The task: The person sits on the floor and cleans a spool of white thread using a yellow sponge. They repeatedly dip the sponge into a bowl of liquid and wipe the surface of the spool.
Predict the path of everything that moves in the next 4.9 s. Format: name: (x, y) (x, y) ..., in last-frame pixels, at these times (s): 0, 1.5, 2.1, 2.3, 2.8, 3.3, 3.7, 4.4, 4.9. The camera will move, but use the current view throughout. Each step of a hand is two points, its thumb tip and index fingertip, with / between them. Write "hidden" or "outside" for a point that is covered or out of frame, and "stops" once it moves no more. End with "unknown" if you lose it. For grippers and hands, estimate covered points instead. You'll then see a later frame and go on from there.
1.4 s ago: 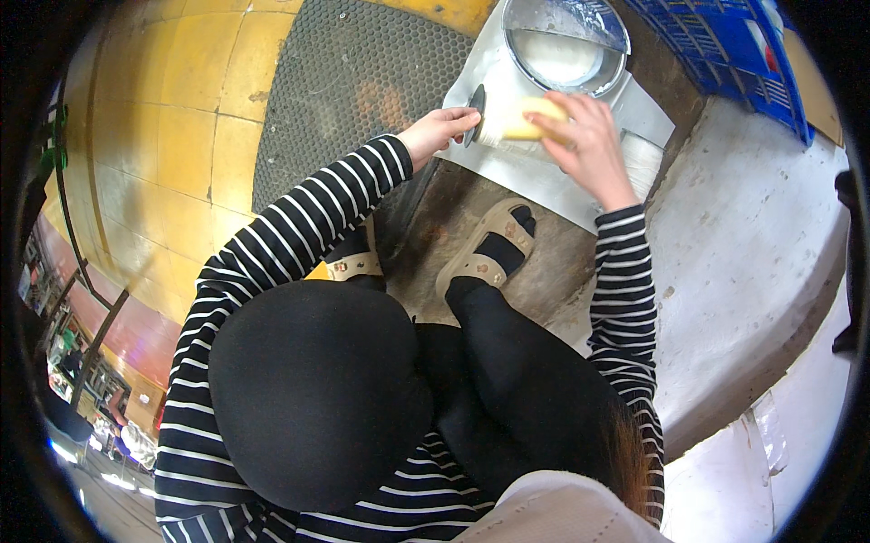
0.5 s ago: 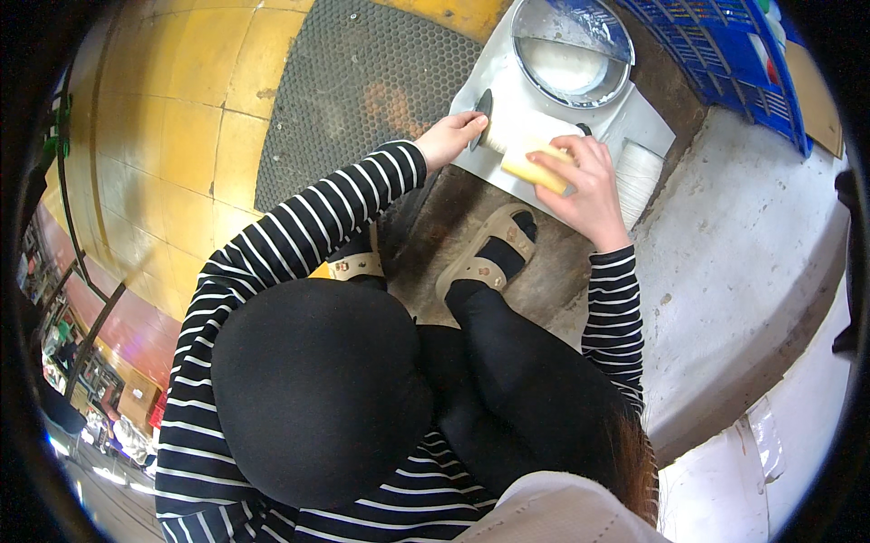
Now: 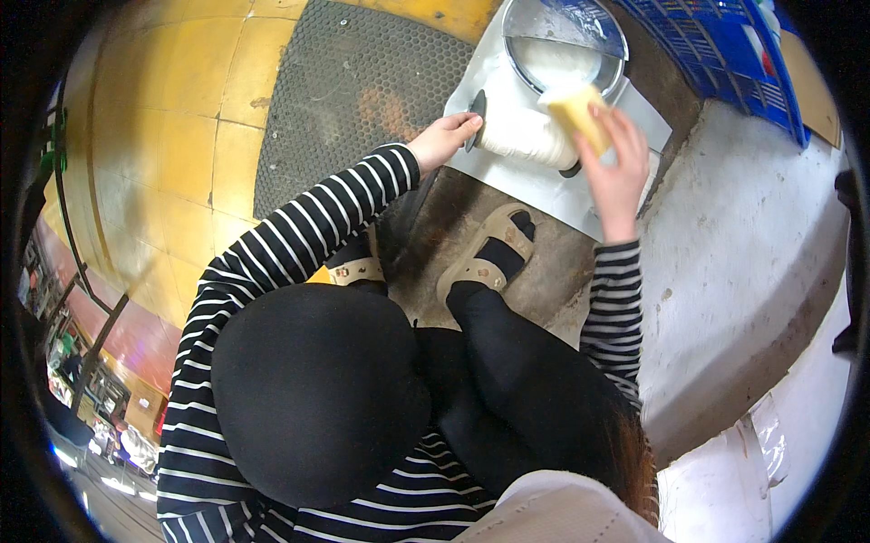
yellow sponge: (580, 118) (551, 147) (572, 141) (525, 140) (521, 165) (522, 160) (512, 158) (564, 67) (552, 126)
left hand: (482, 119)/(481, 118) (481, 147)/(476, 132) (478, 153)/(474, 134) (480, 147)/(475, 129) (481, 141)/(479, 130) (484, 128)/(481, 122) (490, 120)/(489, 123) (489, 125)/(483, 120) (477, 112)/(485, 116)
right hand: (577, 138)/(584, 111) (562, 162)/(549, 138) (573, 146)/(566, 123) (543, 152)/(534, 129) (538, 189)/(527, 167) (536, 189)/(525, 166) (530, 190)/(516, 168) (568, 80)/(568, 57) (560, 140)/(555, 112)

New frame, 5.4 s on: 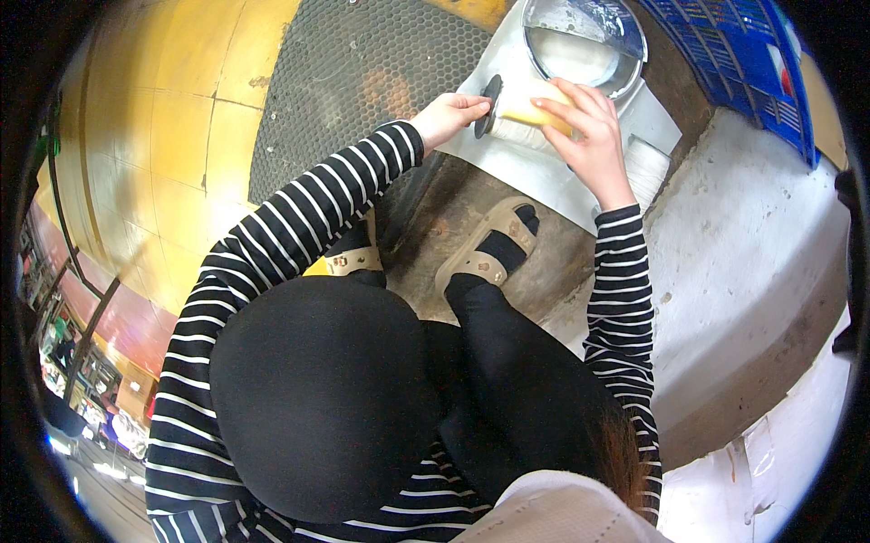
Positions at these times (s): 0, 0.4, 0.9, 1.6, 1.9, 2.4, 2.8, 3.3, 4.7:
yellow sponge: (538, 110) (532, 121) (538, 97) (534, 113) (530, 98) (560, 107) (615, 74) (578, 61) (562, 167)
white thread spool with black ends: (533, 126) (534, 122) (536, 131) (534, 143) (533, 144) (533, 146) (546, 151) (539, 149) (531, 151)
left hand: (487, 106)/(494, 106) (488, 106)/(494, 106) (482, 112)/(491, 111) (477, 117)/(485, 123) (474, 113)/(483, 129) (493, 103)/(490, 128) (514, 137)/(502, 122) (491, 87)/(493, 126) (512, 113)/(498, 135)
right hand: (549, 129)/(537, 103) (546, 147)/(534, 127) (545, 112)/(535, 88) (540, 120)/(528, 99) (536, 106)/(525, 84) (567, 115)/(566, 88) (616, 88)/(620, 66) (585, 71)/(579, 52) (569, 188)/(566, 165)

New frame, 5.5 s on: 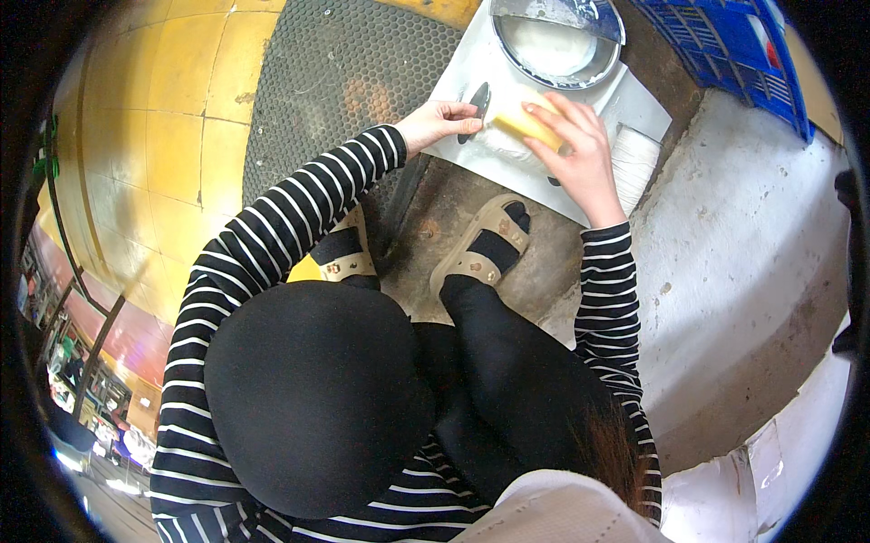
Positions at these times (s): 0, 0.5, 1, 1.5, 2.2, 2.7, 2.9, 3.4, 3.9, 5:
yellow sponge: (529, 124) (522, 120) (532, 123) (582, 94) (565, 101) (557, 146) (549, 137) (569, 140) (586, 145) (547, 49)
right hand: (542, 144)/(538, 115) (537, 144)/(527, 116) (547, 142)/(535, 111) (591, 106)/(586, 75) (569, 109)/(561, 81) (564, 156)/(552, 134) (557, 149)/(544, 122) (569, 148)/(560, 119) (585, 144)/(576, 115) (557, 62)/(545, 39)

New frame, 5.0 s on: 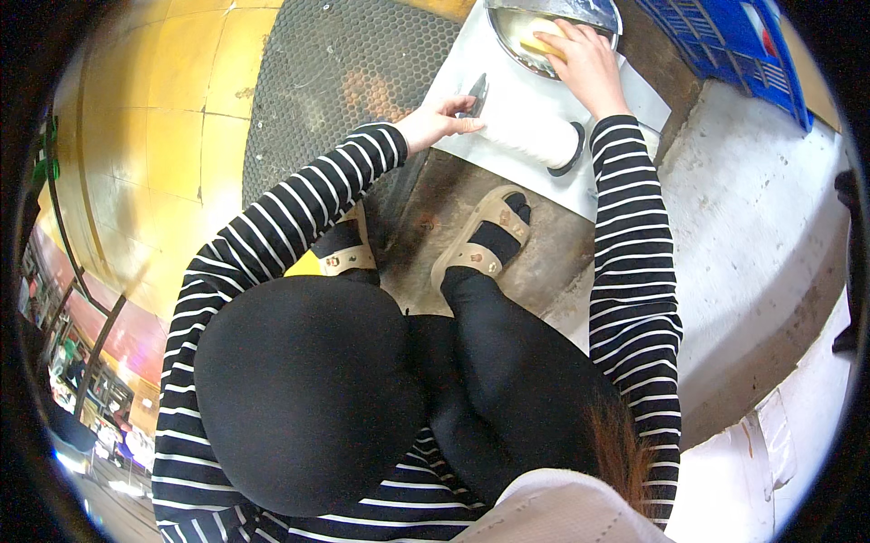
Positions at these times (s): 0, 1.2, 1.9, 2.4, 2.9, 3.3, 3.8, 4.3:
yellow sponge: (544, 41) (582, 144) (578, 123) (598, 134) (593, 138) (567, 51) (576, 51) (591, 132)
left hand: (481, 123)/(476, 105) (498, 92)/(488, 107) (492, 114)/(466, 115) (493, 119)/(466, 113) (488, 94)/(472, 104) (493, 98)/(488, 110) (487, 107)/(491, 77) (489, 115)/(487, 111)
right hand: (554, 53)/(542, 31) (585, 161)/(568, 135) (585, 140)/(569, 113) (605, 148)/(587, 119) (604, 146)/(582, 119) (583, 64)/(566, 37) (580, 57)/(573, 31) (604, 147)/(582, 125)

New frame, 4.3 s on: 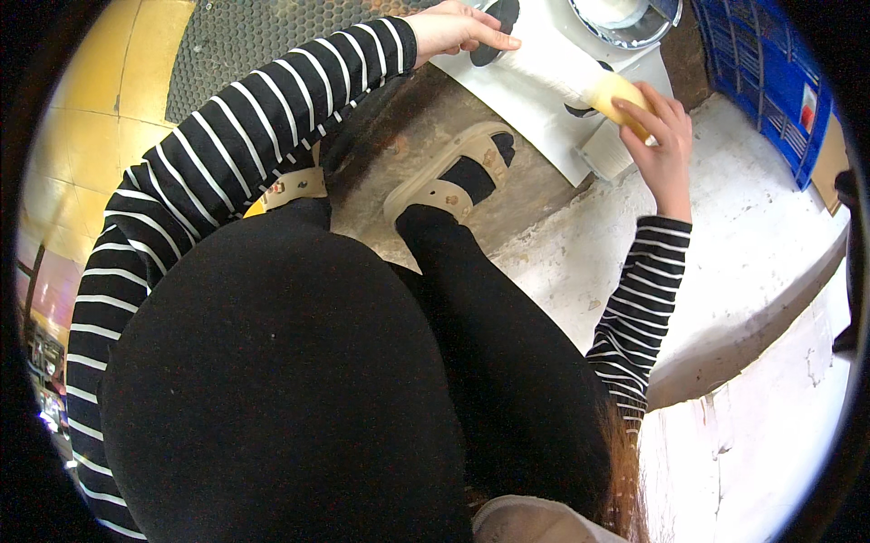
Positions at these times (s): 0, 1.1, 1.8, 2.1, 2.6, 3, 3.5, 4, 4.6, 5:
yellow sponge: (620, 103) (612, 101) (625, 96) (625, 18) (634, 30) (560, 70) (551, 85) (574, 83) (570, 71) (614, 101)
white thread spool with black ends: (546, 64) (538, 72) (534, 77) (555, 89) (552, 70) (543, 73) (541, 71) (544, 70) (538, 78) (539, 80)
left hand: (508, 44)/(502, 38) (503, 78)/(486, 38) (518, 40)/(497, 56) (548, 58)/(529, 58) (520, 26)/(507, 41) (520, 27)/(505, 40) (524, 27)/(513, 39) (522, 30)/(510, 41) (516, 53)/(500, 55) (513, 59)/(506, 60)
right hand: (625, 121)/(615, 94) (622, 121)/(611, 91) (634, 107)/(630, 78) (633, 31)/(639, 5) (636, 49)/(640, 20) (574, 100)/(562, 66) (563, 115)/(553, 85) (578, 113)/(574, 85) (588, 103)/(582, 69) (627, 112)/(624, 80)

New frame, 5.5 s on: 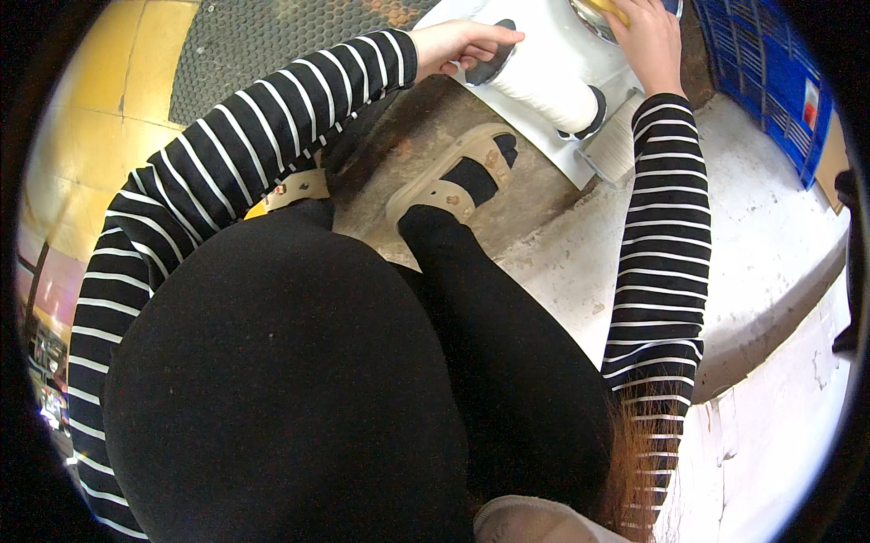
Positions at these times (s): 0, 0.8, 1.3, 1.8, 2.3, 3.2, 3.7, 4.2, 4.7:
yellow sponge: (605, 8) (560, 72) (577, 85) (610, 114) (590, 100) (577, 54) (626, 105) (627, 112) (600, 8)
left hand: (519, 47)/(507, 56) (521, 31)/(509, 43) (519, 26)/(517, 37) (525, 25)/(515, 36) (528, 18)/(523, 29) (525, 38)/(508, 44) (525, 38)/(508, 43) (523, 36)/(502, 42) (528, 59)/(505, 55)
right hand: (613, 13)/outside (572, 100)/(564, 69) (586, 117)/(578, 87) (611, 138)/(607, 110) (607, 118)/(595, 95) (595, 78)/(588, 47) (635, 116)/(624, 87) (638, 127)/(627, 97) (619, 18)/outside

